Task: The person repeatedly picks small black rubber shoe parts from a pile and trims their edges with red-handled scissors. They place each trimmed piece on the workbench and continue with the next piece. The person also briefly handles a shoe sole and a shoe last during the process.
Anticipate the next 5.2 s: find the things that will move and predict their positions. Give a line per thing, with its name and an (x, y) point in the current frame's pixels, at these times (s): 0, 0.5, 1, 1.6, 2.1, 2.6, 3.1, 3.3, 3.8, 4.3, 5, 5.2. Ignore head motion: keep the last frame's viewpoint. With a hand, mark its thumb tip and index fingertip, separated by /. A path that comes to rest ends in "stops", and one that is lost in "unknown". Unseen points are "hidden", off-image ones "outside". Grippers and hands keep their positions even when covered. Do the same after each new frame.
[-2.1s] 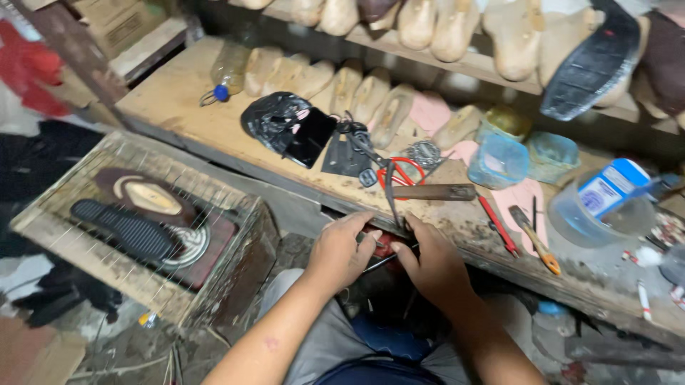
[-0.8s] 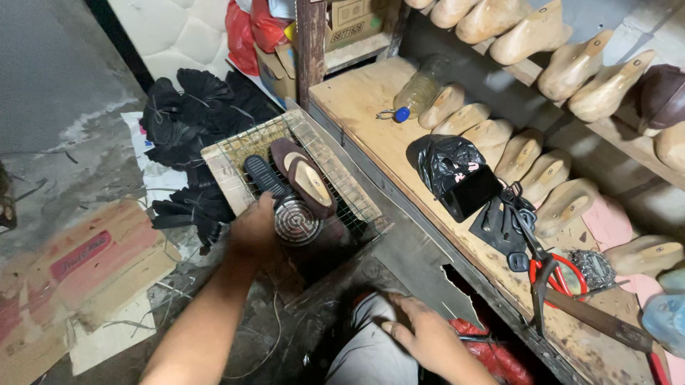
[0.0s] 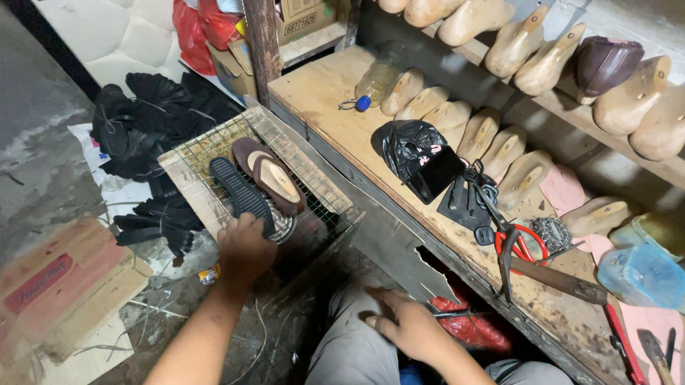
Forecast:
black ribbed shoe sole: (242, 196) (229, 202) stops
black smartphone: (437, 173) (437, 173) (437, 173) (437, 173) (437, 173) (437, 173) (437, 173) (437, 173) (436, 175) (456, 180) (566, 180) (560, 184)
cobbler's hammer: (541, 275) (541, 275) (541, 275) (542, 264) (560, 266) (614, 283) (665, 307) stops
small black buckle piece: (484, 235) (484, 235) (484, 235) (484, 235) (484, 235) (493, 238) (488, 278) (509, 298) (519, 276) (528, 255) (538, 257) (537, 257)
left hand: (266, 238)/(263, 228) (303, 189)/(264, 166) (313, 198)/(289, 165) (334, 204)/(308, 172) (468, 236)/(472, 222) (505, 247)/(510, 225) (501, 280)/(506, 275) (507, 298)/(514, 290) (443, 190)/(419, 176) (452, 187)/(453, 188) (577, 188)/(568, 183) (570, 194)/(560, 190)
right hand: (371, 320)/(370, 288) (479, 253)/(507, 232) outside (539, 281)/(544, 258) (557, 282)/(559, 265) (587, 305)/(595, 279) (601, 321)/(620, 304) (561, 324)/(568, 309) (547, 258)/(551, 250) (540, 260)/(548, 251) (549, 261)/(555, 253) (547, 263)/(553, 255)

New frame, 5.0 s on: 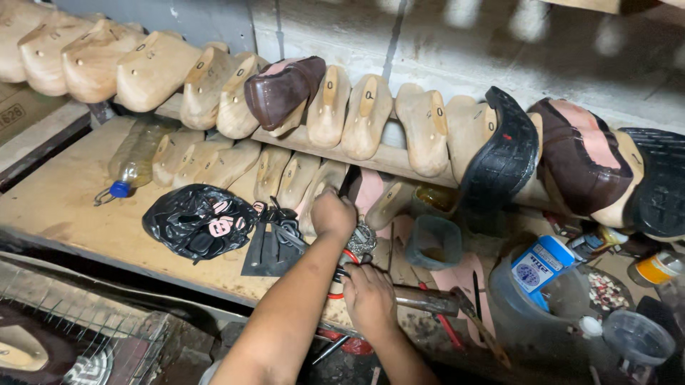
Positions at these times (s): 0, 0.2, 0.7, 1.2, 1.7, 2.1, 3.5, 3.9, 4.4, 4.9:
black smartphone: (350, 182) (349, 187) (354, 195) stops
red-handled scissors: (345, 262) (345, 262) (345, 262) (345, 262) (345, 262) (345, 262) (345, 262) (345, 262) (345, 262) (312, 260)
red utility knife: (446, 326) (446, 326) (446, 326) (446, 326) hidden hidden (456, 331) (416, 312) (407, 294) (324, 274)
small black buckle piece: (341, 275) (342, 275) (340, 274) (336, 273) (316, 252) stops
small black and pink buckle piece: hidden hidden hidden (197, 234) (259, 276) (310, 297) (316, 309) (320, 315) (324, 310) (310, 314)
left hand: (344, 194)/(337, 192) (345, 200)/(338, 199) (291, 221)/(294, 214) (202, 235)/(195, 229) (259, 281)/(258, 264) (312, 296)/(309, 297) (318, 303)/(317, 294) (326, 325)/(318, 307) (331, 321)/(321, 301) (314, 328)/(308, 310)
right hand: (346, 279)/(348, 267) (347, 280)/(349, 269) (344, 279)/(347, 265) (341, 278)/(344, 263) (374, 285)/(375, 281) (393, 311)/(393, 292) (490, 350)/(498, 346) (401, 312)/(400, 311) (378, 291)/(374, 288) (335, 287)/(340, 275)

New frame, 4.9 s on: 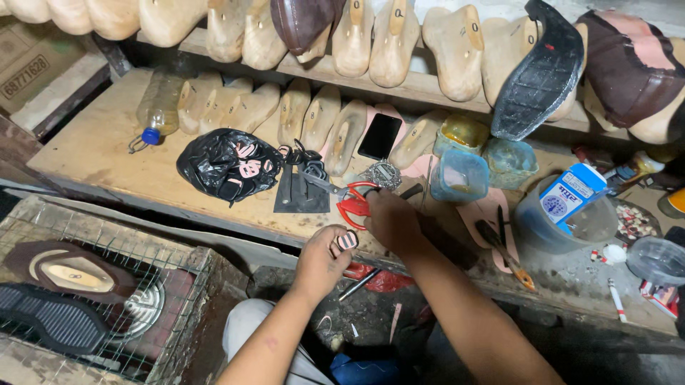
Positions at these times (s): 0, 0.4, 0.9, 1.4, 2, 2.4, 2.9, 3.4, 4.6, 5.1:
red-handled scissors: (345, 194) (308, 171) (301, 174) stops
red utility knife: (356, 207) (318, 186) (422, 212) (435, 245) (394, 238) (392, 239) (384, 237) (380, 238) (395, 252) (391, 248)
left hand: (351, 253)/(344, 237) (350, 252)/(345, 240) (352, 245)/(344, 236) (351, 247)/(349, 236) (349, 246)/(349, 237) (347, 246)/(348, 237) (347, 246)/(349, 238) (344, 247)/(348, 240) (348, 233)/(342, 231) (350, 253)/(348, 240)
right hand: (367, 218)/(372, 207) (328, 202)/(334, 182) (396, 209)/(404, 211) (398, 237)/(396, 229) (370, 234)/(370, 225) (367, 235)/(367, 226) (360, 235)/(359, 226) (361, 240)/(358, 230) (373, 249)/(370, 236) (367, 244)/(368, 233)

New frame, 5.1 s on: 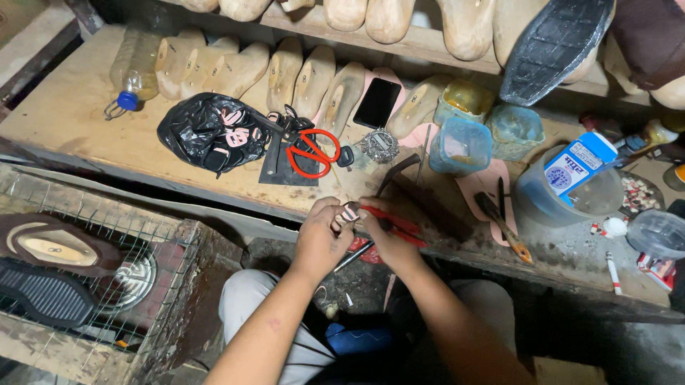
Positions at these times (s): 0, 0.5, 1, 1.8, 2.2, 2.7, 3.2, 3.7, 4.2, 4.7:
red utility knife: (390, 220) (385, 226) (378, 233) (393, 234) (394, 242) (428, 227) (430, 209) stops
small black and pink buckle piece: (350, 212) (348, 211) (348, 210) (354, 211) (354, 212) (351, 208) (311, 187) (367, 173) (375, 171) (375, 171)
left hand: (347, 225)/(345, 212) (347, 223)/(345, 214) (345, 224)/(344, 213) (347, 207)/(337, 191) (344, 206)/(342, 197) (341, 209)/(349, 192) (309, 185)/(303, 175) (360, 171)/(359, 162) (305, 149)/(308, 139) (243, 144)/(237, 125)
right hand: (365, 216)/(365, 204) (360, 219)/(359, 205) (357, 226)/(351, 212) (369, 227)/(365, 212) (372, 234)/(367, 219) (390, 217)/(386, 211) (398, 198)/(391, 202) (410, 199)/(397, 203) stops

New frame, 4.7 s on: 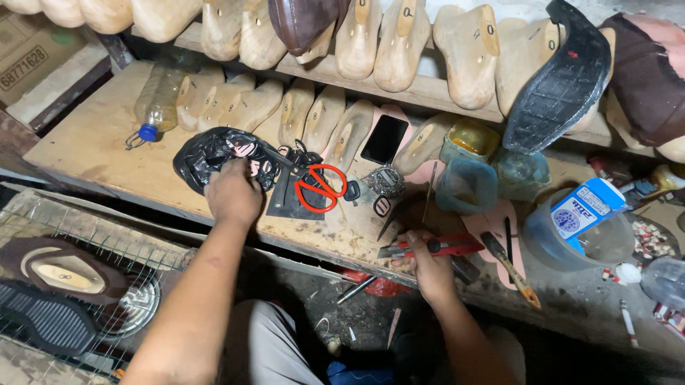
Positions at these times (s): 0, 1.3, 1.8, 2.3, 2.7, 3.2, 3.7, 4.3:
red-handled scissors: (302, 176) (357, 137) (340, 115) (330, 131) stops
small black and pink buckle piece: hidden hidden hidden hidden hidden (250, 160) (296, 200) (337, 232)
left hand: (254, 177)/(249, 159) (343, 145)/(345, 138) (331, 118)/(330, 120) (314, 156)/(321, 148) (264, 166)/(264, 149) (246, 155)/(241, 150) (300, 202)/(288, 190) (332, 244)/(333, 221)

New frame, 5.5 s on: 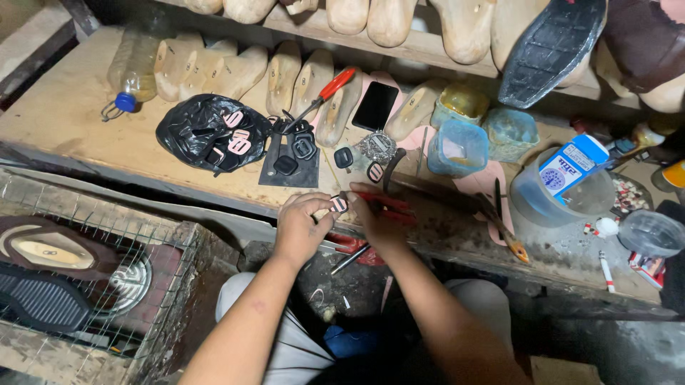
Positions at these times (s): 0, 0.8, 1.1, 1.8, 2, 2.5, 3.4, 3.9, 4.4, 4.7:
red utility knife: (382, 203) (377, 206) (371, 206) (374, 200) (379, 211) (384, 216) (371, 221) (378, 222) (376, 239) (372, 234)
left hand: (333, 215)/(332, 207) (331, 217)/(332, 207) (331, 217)/(333, 208) (332, 215)/(332, 201) (333, 213)/(335, 198) (336, 215)/(329, 196) (339, 214)/(325, 190) (335, 197)/(322, 179) (331, 194)/(321, 186) (329, 193)/(321, 188)
right hand: (353, 199)/(354, 188) (348, 202)/(347, 193) (344, 205)/(344, 199) (347, 203)/(347, 202) (354, 213)/(353, 206) (357, 211)/(356, 200) (345, 211)/(344, 200) (353, 216)/(351, 202) (357, 227)/(347, 211) (347, 216)/(348, 201)

